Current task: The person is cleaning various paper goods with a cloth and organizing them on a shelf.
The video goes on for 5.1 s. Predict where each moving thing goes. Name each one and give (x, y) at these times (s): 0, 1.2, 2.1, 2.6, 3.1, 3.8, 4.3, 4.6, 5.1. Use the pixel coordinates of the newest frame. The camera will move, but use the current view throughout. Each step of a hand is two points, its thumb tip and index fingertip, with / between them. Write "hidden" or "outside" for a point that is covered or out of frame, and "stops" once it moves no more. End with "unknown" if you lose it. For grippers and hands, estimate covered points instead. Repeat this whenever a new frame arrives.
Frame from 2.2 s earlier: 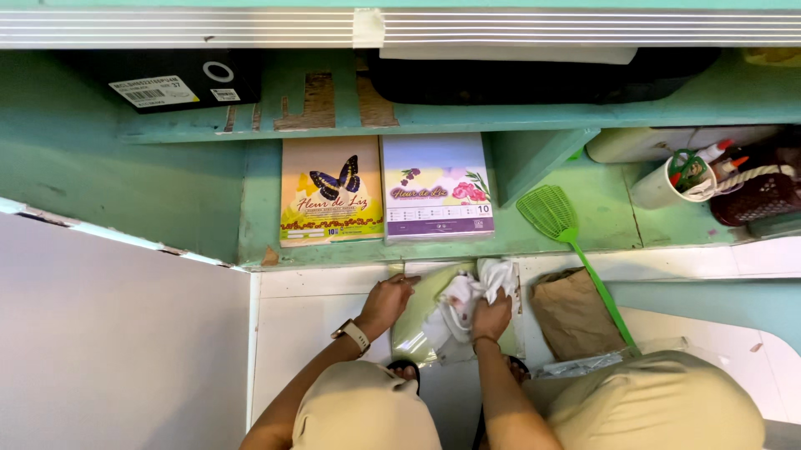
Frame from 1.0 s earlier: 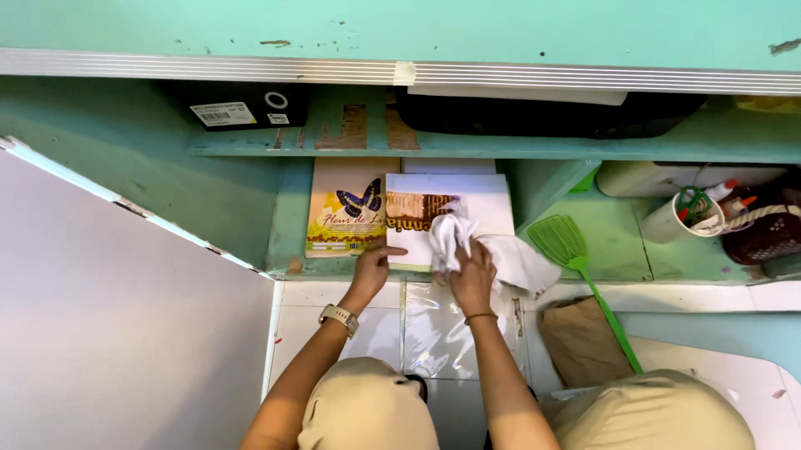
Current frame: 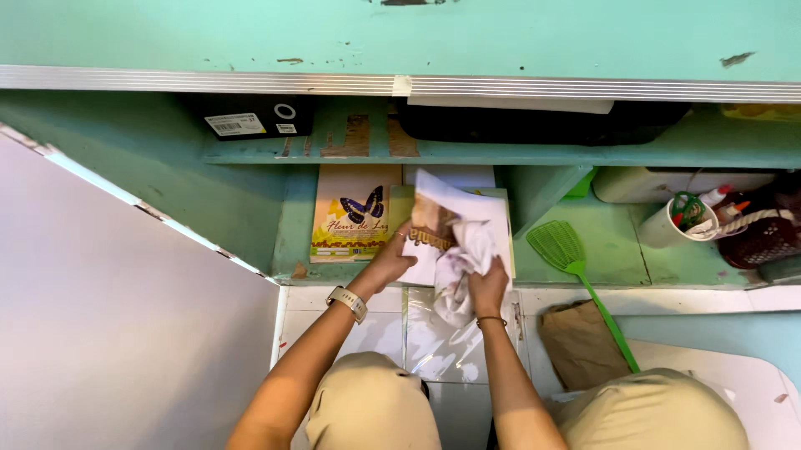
white cleaning cloth: (463, 265) (544, 226) (569, 198) (552, 204) (540, 194) (450, 249) (480, 245) (467, 251) (463, 244)
white Centennia paper pack: (453, 231) (462, 303) (463, 265) (439, 269) (465, 281) (422, 253) (416, 260) (422, 262) (429, 269)
left hand: (417, 266)/(417, 218) (474, 270)/(478, 257) (458, 219)/(473, 223) (424, 198)/(436, 193) (459, 262)/(464, 257) (376, 256)/(380, 251) (380, 261)/(381, 253) (378, 262)/(381, 255) (381, 273)/(383, 270)
right hand: (473, 269)/(485, 252) (533, 223)/(558, 224) (565, 190)/(576, 193) (547, 203)/(557, 203) (535, 199)/(542, 201) (408, 301)/(417, 276) (446, 287)/(451, 268) (421, 284)/(422, 269) (401, 275)/(412, 256)

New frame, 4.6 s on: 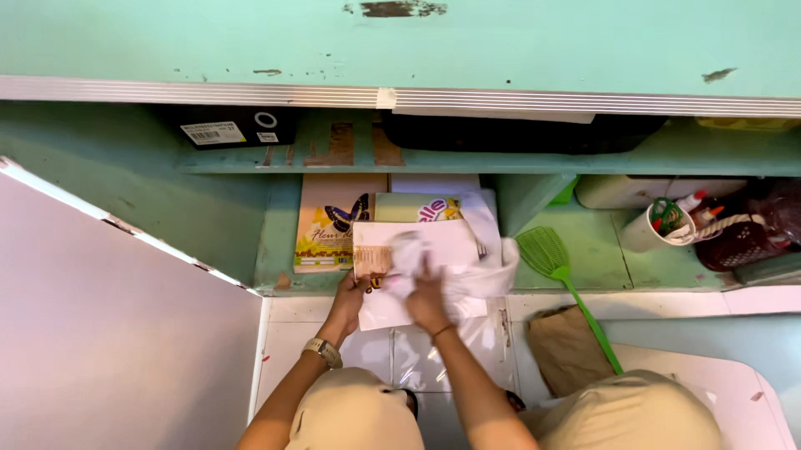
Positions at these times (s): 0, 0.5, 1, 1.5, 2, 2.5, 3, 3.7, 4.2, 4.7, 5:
white cleaning cloth: (457, 260) (453, 254) (469, 258) (498, 279) (625, 240) (515, 233) (487, 224) (442, 253) (440, 249) (450, 247) (495, 251)
white Centennia paper pack: (413, 273) (419, 278) (419, 275) (415, 277) (423, 247) (413, 256) (413, 267) (435, 261) (432, 264) stops
left hand: (368, 273)/(372, 266) (371, 283)/(373, 280) (372, 281)/(373, 280) (372, 283)/(373, 274) (376, 254)/(380, 246) (351, 269)/(361, 252) (374, 286)/(355, 257) (391, 285)/(391, 259) (386, 288)/(388, 262) stops
right hand: (411, 295)/(413, 279) (392, 285)/(402, 266) (416, 281)/(426, 253) (466, 296)/(498, 273) (616, 240)/(675, 252) (513, 254)/(518, 230) (475, 240)/(506, 213) (405, 270)/(416, 279) (396, 268)/(403, 255) (419, 268)/(429, 250) (471, 267)/(480, 250)

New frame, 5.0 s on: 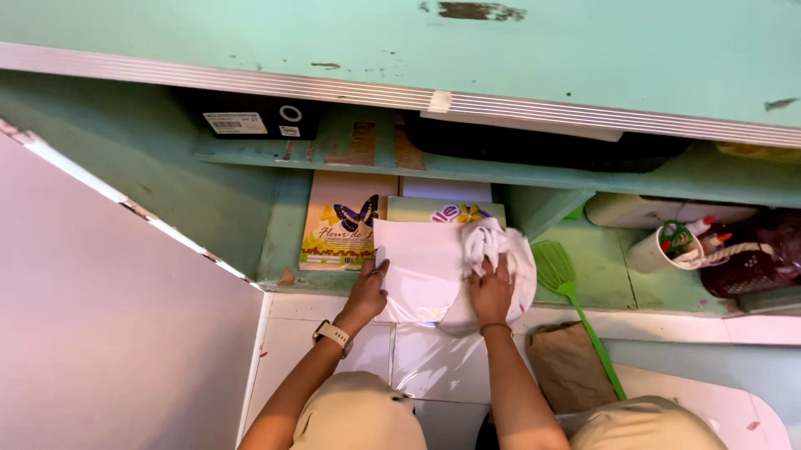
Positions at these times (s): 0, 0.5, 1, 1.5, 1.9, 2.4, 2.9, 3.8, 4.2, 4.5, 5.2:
white cleaning cloth: (498, 260) (485, 254) (485, 266) (510, 262) (484, 261) (446, 309) (431, 308) (490, 251) (439, 236) (493, 240) (487, 247)
white Centennia paper pack: (433, 271) (431, 269) (421, 256) (451, 259) (401, 246) (326, 221) (347, 219) stops
light green Pastelle paper pack: (444, 212) (444, 212) (444, 212) (444, 212) (444, 212) (444, 212) (444, 212) (441, 252) (447, 252) (436, 245) (431, 237)
left hand: (386, 292)/(388, 261) (382, 294)/(382, 255) (381, 259)/(397, 235) (398, 323)/(411, 290) (353, 281)/(345, 259) (295, 251)/(278, 237) (361, 247)/(348, 256) (406, 295)/(425, 282) (405, 296)/(420, 287) (402, 285)/(416, 274) (434, 290)/(451, 276)
right hand: (473, 274)/(483, 257) (462, 281)/(475, 259) (506, 227)/(487, 239) (474, 261)/(481, 250) (463, 242)/(469, 249) (450, 280)/(469, 287) (447, 282)/(449, 287) (465, 274)/(463, 267) (406, 255)/(407, 244) (465, 246)/(465, 242) (481, 250)/(480, 263)

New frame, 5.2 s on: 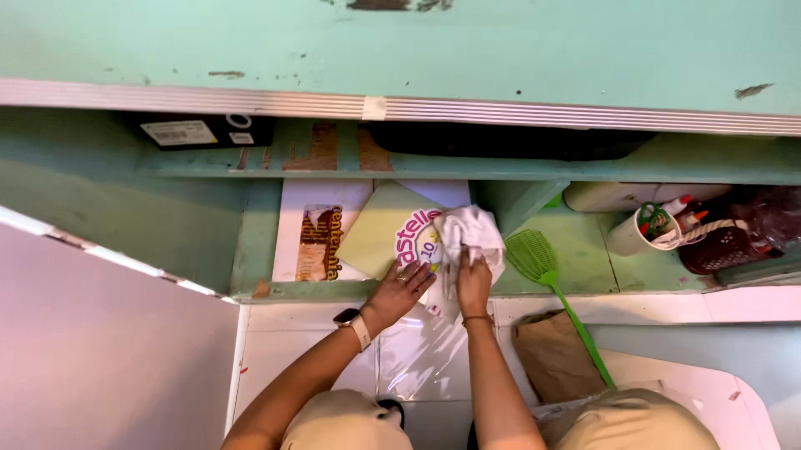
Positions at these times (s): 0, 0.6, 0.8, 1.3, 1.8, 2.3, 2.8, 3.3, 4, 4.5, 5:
white cleaning cloth: (469, 244) (439, 267) (454, 253) (453, 255) (461, 256) (466, 252) (452, 263) (443, 259) (393, 227) (465, 250) (469, 246)
light green Pastelle paper pack: (407, 243) (396, 243) (391, 250) (408, 259) (408, 253) (403, 244) (411, 234) (396, 237) (405, 243) (391, 253) (420, 266)
left hand: (418, 292)/(435, 276) (353, 268)/(365, 253) (397, 289)/(352, 254) (363, 294)/(372, 249) (403, 305)/(399, 257) (403, 301)/(402, 255) (400, 304)/(399, 258) (399, 307)/(398, 258) (403, 309)/(394, 279) (402, 304)/(398, 260) (386, 261)/(386, 239)
right hand: (463, 248)/(464, 260) (431, 282)/(424, 266) (443, 271)/(442, 252) (437, 252)/(446, 244) (438, 261)/(449, 255) (437, 251)/(448, 242) (414, 281)/(423, 272) (409, 264)/(423, 250) (359, 227)/(372, 229) (458, 240)/(465, 225) (458, 275)/(465, 252)

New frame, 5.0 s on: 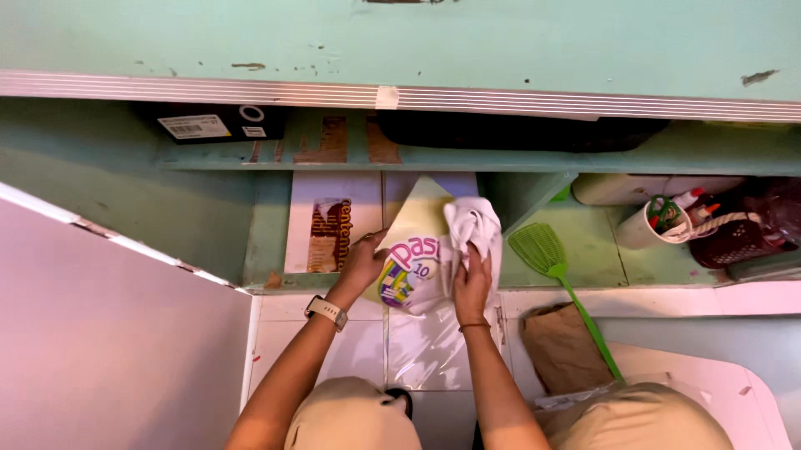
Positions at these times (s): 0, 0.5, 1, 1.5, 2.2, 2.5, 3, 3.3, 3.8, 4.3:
white cleaning cloth: (473, 238) (455, 241) (511, 264) (436, 240) (490, 233) (531, 217) (491, 225) (530, 212) (545, 219) (528, 226)
light green Pastelle paper pack: (418, 247) (420, 287) (399, 287) (397, 304) (409, 288) (405, 266) (412, 291) (433, 252) (454, 250) (440, 284)
left hand: (390, 252)/(391, 231) (399, 280)/(416, 275) (371, 279)/(383, 264) (367, 277)/(382, 262) (390, 225)/(396, 234) (370, 217)/(376, 223) (402, 234)/(410, 240) (356, 196)/(362, 198) (444, 249)/(387, 170) (419, 216)/(460, 228)
right hand: (462, 266)/(469, 243) (434, 238)/(448, 232) (551, 222)/(546, 240) (414, 256)/(427, 248) (485, 218)/(490, 237) (532, 198)/(537, 212) (491, 212)/(490, 235) (578, 218)/(527, 197) (513, 209)/(528, 209) (488, 232)/(532, 215)

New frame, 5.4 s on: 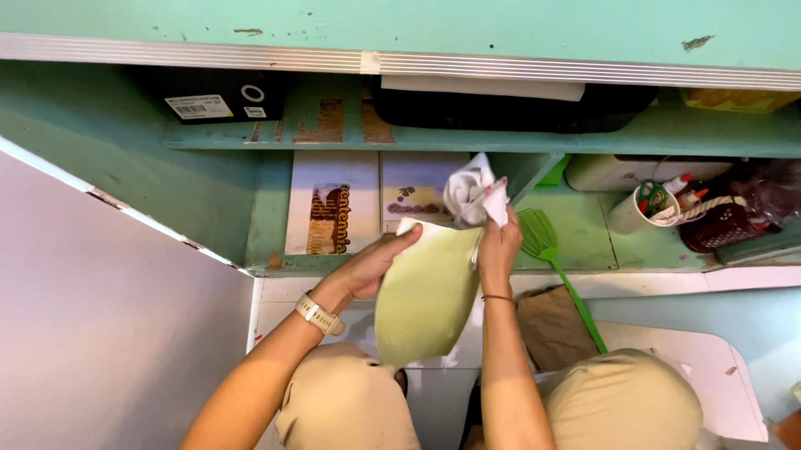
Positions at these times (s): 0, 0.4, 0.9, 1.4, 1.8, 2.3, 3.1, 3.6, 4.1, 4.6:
white cleaning cloth: (473, 196) (469, 211) (478, 226) (466, 251) (513, 220) (467, 230) (465, 231) (457, 221) (459, 222) (478, 212)
light green Pastelle paper pack: (425, 290) (410, 280) (394, 244) (420, 280) (418, 244) (405, 268) (417, 259) (419, 244) stops
left hand: (426, 223)/(446, 245) (430, 235)/(421, 254) (372, 206)/(365, 234) (438, 242)/(449, 195) (405, 223)/(425, 215) (384, 237)/(403, 206) (377, 231)/(391, 206) (422, 280)/(408, 242) (408, 287)/(404, 238) (407, 290)/(399, 235)
right hand: (491, 211)/(485, 205) (470, 215)/(473, 219) (522, 190)/(489, 207) (445, 222)/(449, 234) (546, 211)/(537, 226) (421, 255)/(418, 233) (408, 250)/(416, 234) (410, 246)/(418, 230) (415, 256)/(425, 233) (448, 235)/(456, 218)

